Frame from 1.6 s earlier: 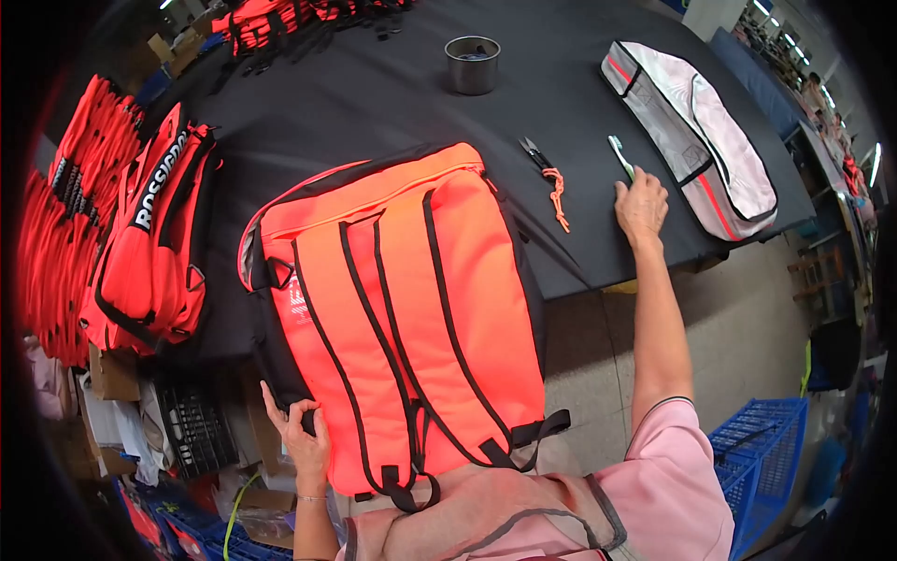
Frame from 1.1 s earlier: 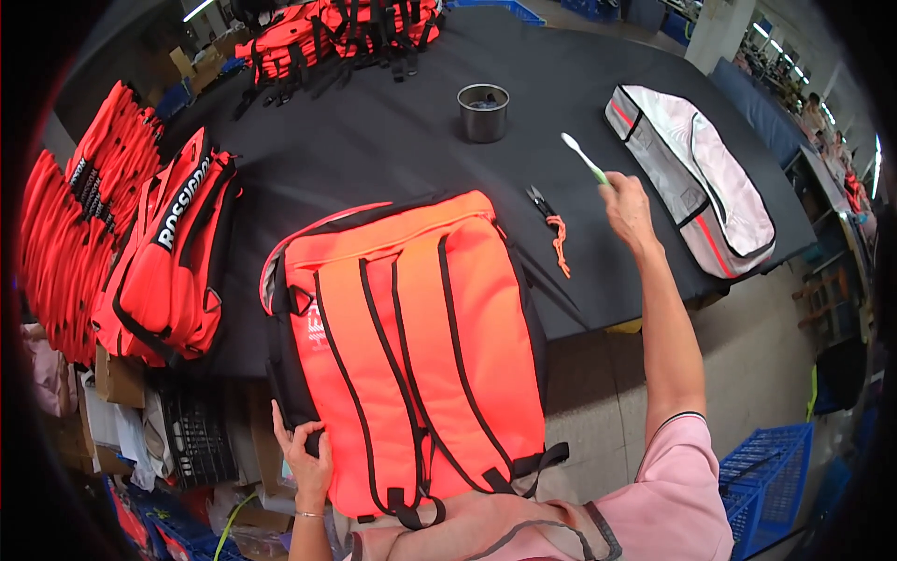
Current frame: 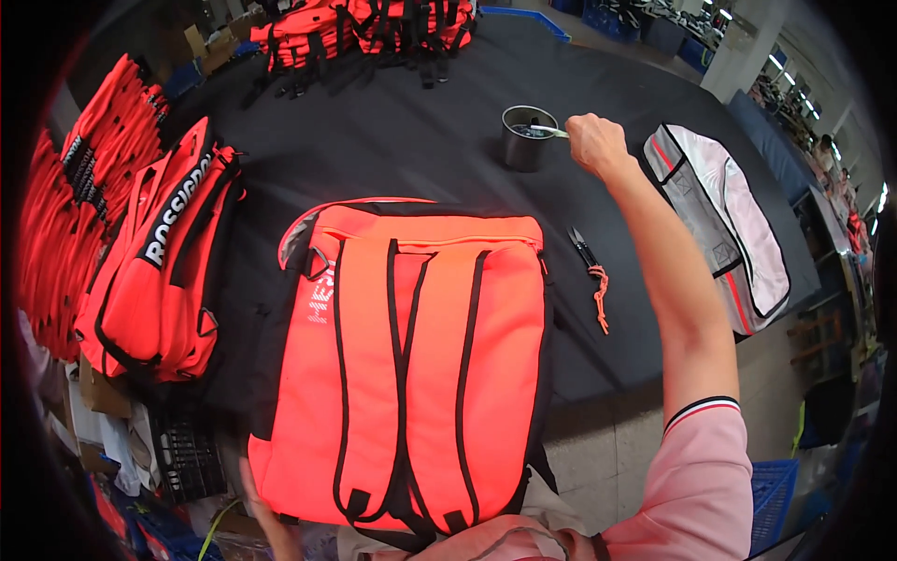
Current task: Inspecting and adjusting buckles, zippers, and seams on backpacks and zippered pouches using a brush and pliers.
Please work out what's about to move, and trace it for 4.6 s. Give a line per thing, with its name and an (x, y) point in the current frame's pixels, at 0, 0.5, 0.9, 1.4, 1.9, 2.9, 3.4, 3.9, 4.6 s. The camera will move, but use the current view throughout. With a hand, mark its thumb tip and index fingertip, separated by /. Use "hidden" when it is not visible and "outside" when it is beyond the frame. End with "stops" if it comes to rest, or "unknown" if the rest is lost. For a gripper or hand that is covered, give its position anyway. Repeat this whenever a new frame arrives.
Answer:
neon orange backpack: (406, 365) (408, 370) (367, 384) (373, 447) (372, 413) (366, 412) (362, 431) (353, 418) (359, 413)
green and white toothbrush: (558, 133) (556, 147) (580, 169) (514, 325) (507, 431) (517, 451) (509, 436) (419, 361) (389, 315)
left hand: (247, 495)/(253, 465) (356, 515)/(348, 487) (243, 467)/(243, 442) (383, 449)/(361, 409) (458, 427)/(461, 408) (462, 421)/(462, 405) (476, 414)/(463, 386) (383, 373)/(384, 330) (382, 371)/(380, 336)
right hand: (577, 131)/(578, 134) (569, 164)/(573, 160) (583, 194)/(579, 185) (550, 331)/(537, 303) (560, 448)/(541, 420) (576, 474)/(555, 441) (565, 452)/(548, 420) (477, 378)/(467, 358) (446, 336)/(421, 314)

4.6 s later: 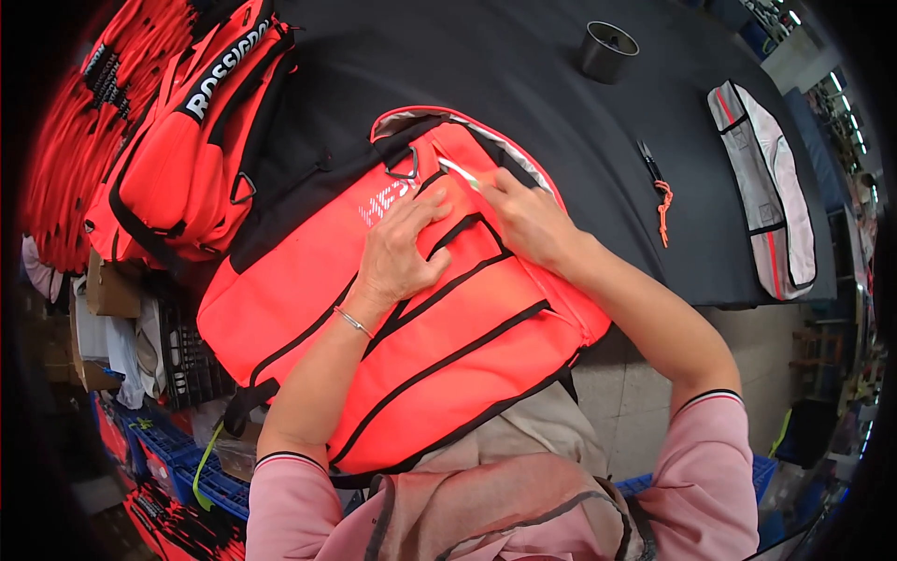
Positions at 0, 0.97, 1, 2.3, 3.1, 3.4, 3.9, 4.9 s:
neon orange backpack: (406, 292) (414, 297) (412, 297) (414, 301) (391, 308) (393, 300) (393, 317) (398, 302)
green and white toothbrush: (468, 177) (496, 201) (493, 199) (626, 347) (717, 209) (732, 224) stops
left hand: (437, 247)/(442, 208) (437, 242)/(439, 212) (437, 242)/(439, 212) (425, 227)/(426, 203) (274, 360)/(226, 351) (275, 364)/(279, 351) (285, 372)/(290, 353) (326, 374)/(333, 353)
right hand: (510, 218)/(488, 191) (537, 244)/(526, 221) (532, 238)/(522, 215) (663, 369)/(656, 344) (714, 226)/(720, 210) (626, 322)/(621, 324) (582, 313)/(605, 274) (557, 307)/(562, 275)

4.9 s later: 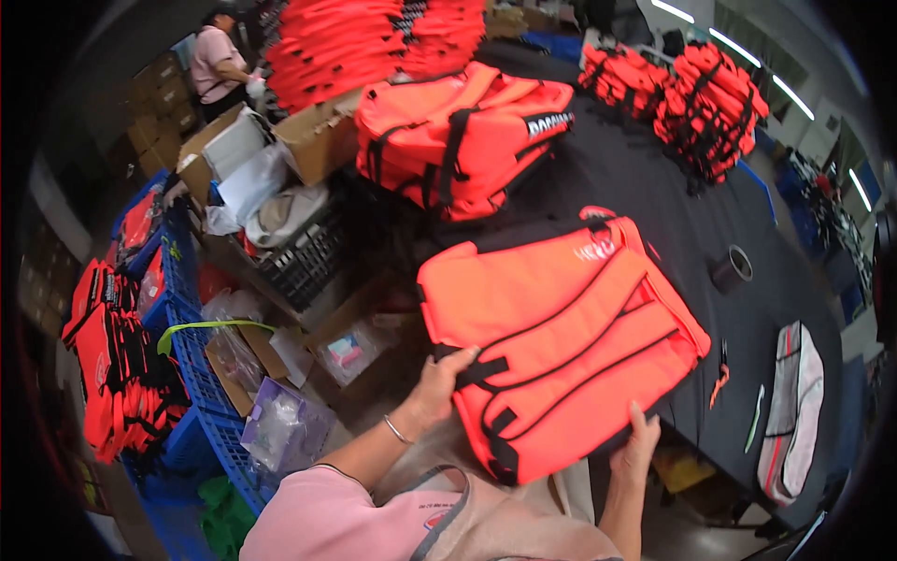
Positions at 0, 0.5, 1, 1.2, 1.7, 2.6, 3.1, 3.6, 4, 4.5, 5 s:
neon orange backpack: (561, 337) (652, 162) (467, 83) (469, 110) (460, 118) (452, 89) stops
pink and white zippered pouch: (792, 411) (792, 411) (792, 411) (792, 411) (792, 411) (796, 411) (787, 416) (830, 412) (834, 367) (736, 246) (618, 300)
left hand: (474, 347)/(482, 340) (554, 56)/(567, 65) (385, 74)/(395, 75) (390, 109)/(389, 115) (382, 115)/(380, 121) (338, 366)/(341, 363) (413, 390)/(414, 386) (459, 373)/(466, 371) (573, 407)/(590, 408) (576, 407)/(587, 404) (556, 334)/(554, 319)
right hand: (639, 402)/(647, 389) (797, 205)/(783, 196) (543, 71)/(546, 82) (520, 104)/(531, 111) (516, 118)/(536, 125) (776, 438)/(783, 443) (773, 450)/(768, 461) unknown

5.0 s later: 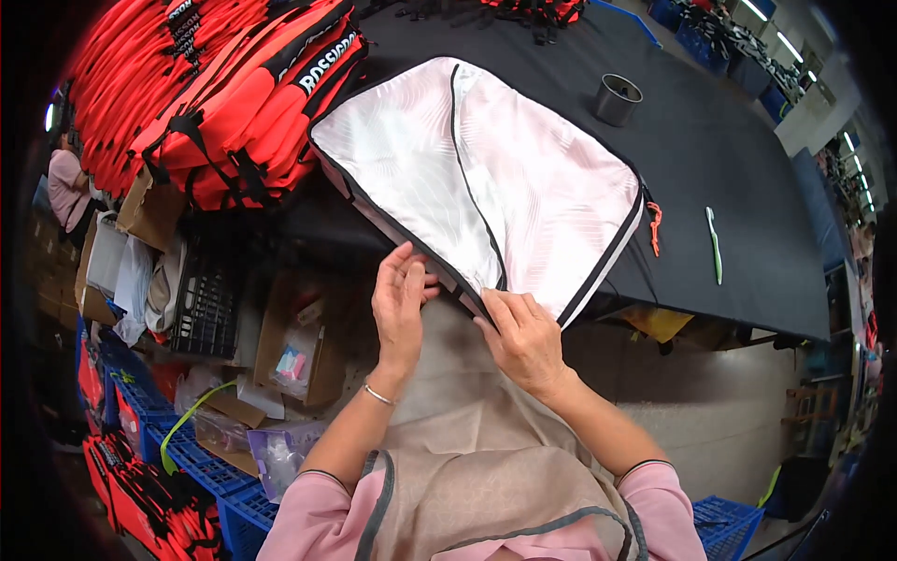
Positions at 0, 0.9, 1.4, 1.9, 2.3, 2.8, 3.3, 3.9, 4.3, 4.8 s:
green and white toothbrush: (715, 245) (715, 245) (715, 245) (713, 225) (666, 112) (638, 102) (647, 95) (555, 91) (490, 168) (495, 167)
pink and white zippered pouch: (479, 189) (488, 215) (482, 249) (502, 231) (474, 237) (482, 239) (490, 240) (469, 247) (467, 258) (479, 262)
left hand: (417, 264)/(415, 245) (421, 267)/(413, 254) (378, 319)/(363, 295) (431, 198)/(427, 191) (461, 162)/(466, 132) unknown
right hand: (488, 322)/(489, 294) (492, 381)/(491, 370) (691, 252)/(698, 241) (717, 242)/(716, 240) (682, 119)/(681, 120) (653, 101)/(652, 98) (656, 119)/(653, 121) (553, 117)/(556, 115) (493, 192)/(489, 194) (502, 201)/(509, 176)

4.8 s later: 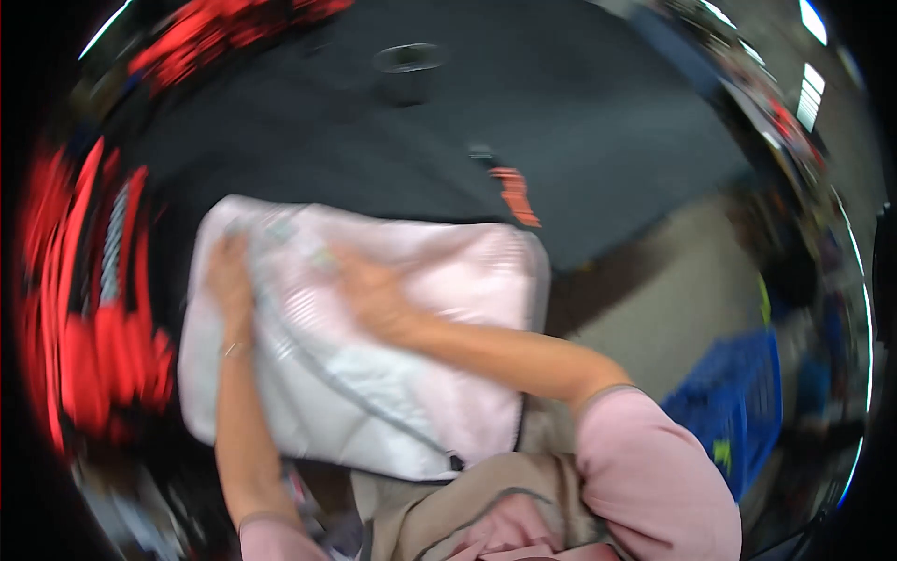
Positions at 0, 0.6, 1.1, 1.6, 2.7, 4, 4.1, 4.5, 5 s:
green and white toothbrush: (311, 252) (304, 235) (291, 257) (280, 270) (276, 273) (291, 311) (291, 314) (314, 343) (344, 358)
pink and white zippered pouch: (364, 334) (371, 326) (395, 324) (382, 339) (359, 353) (358, 350) (358, 352) (340, 354) (347, 357)
left hand: (241, 237)/(234, 240) (247, 250)/(244, 244) (241, 229)/(228, 203) (227, 252)/(224, 242) (250, 245)/(246, 263) (255, 308)/(223, 263) (255, 311)/(222, 265) (248, 329)/(236, 291) (273, 374)/(282, 368)
right hand: (341, 278)/(331, 248) (324, 282)/(308, 249) (309, 283)/(300, 256) (308, 296)/(290, 269) (321, 324)/(302, 279) (345, 344)/(318, 310) (349, 347)/(320, 314) (379, 364)/(340, 337) (419, 370)/(366, 349)

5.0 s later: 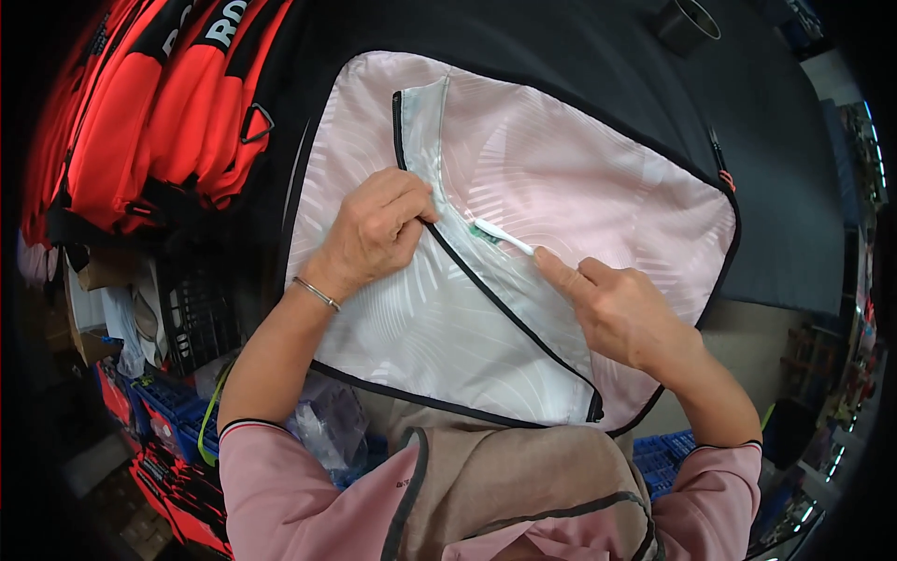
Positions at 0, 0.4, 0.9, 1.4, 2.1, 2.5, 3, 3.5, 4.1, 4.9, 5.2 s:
green and white toothbrush: (516, 243) (546, 266) (578, 302) (576, 306) (589, 329) (590, 347) (586, 390) (576, 416) (588, 406) (566, 385) (565, 382)
pink and white zippered pouch: (505, 238) (510, 247) (525, 260) (527, 255) (548, 273) (543, 275) (553, 298) (534, 289) (533, 278) (545, 256) (537, 250)
left hand: (406, 212)/(425, 211) (400, 211)/(413, 215) (394, 203)/(407, 206) (381, 198)/(396, 200) (538, 348)/(552, 346) (523, 348)/(534, 349) (549, 433)/(579, 410) (526, 404)/(545, 407) (528, 396)/(534, 402) (498, 364)/(502, 373) (487, 365)/(493, 370)
right hand: (582, 301)/(546, 247) (610, 315)/(571, 272) (622, 352)/(598, 311) (608, 356)/(598, 319) (603, 385)/(606, 344) (605, 408)/(608, 367) (603, 443)/(602, 403) (595, 465)/(598, 424) (597, 466)/(607, 423) (574, 421)/(572, 389) (578, 419)/(569, 390)

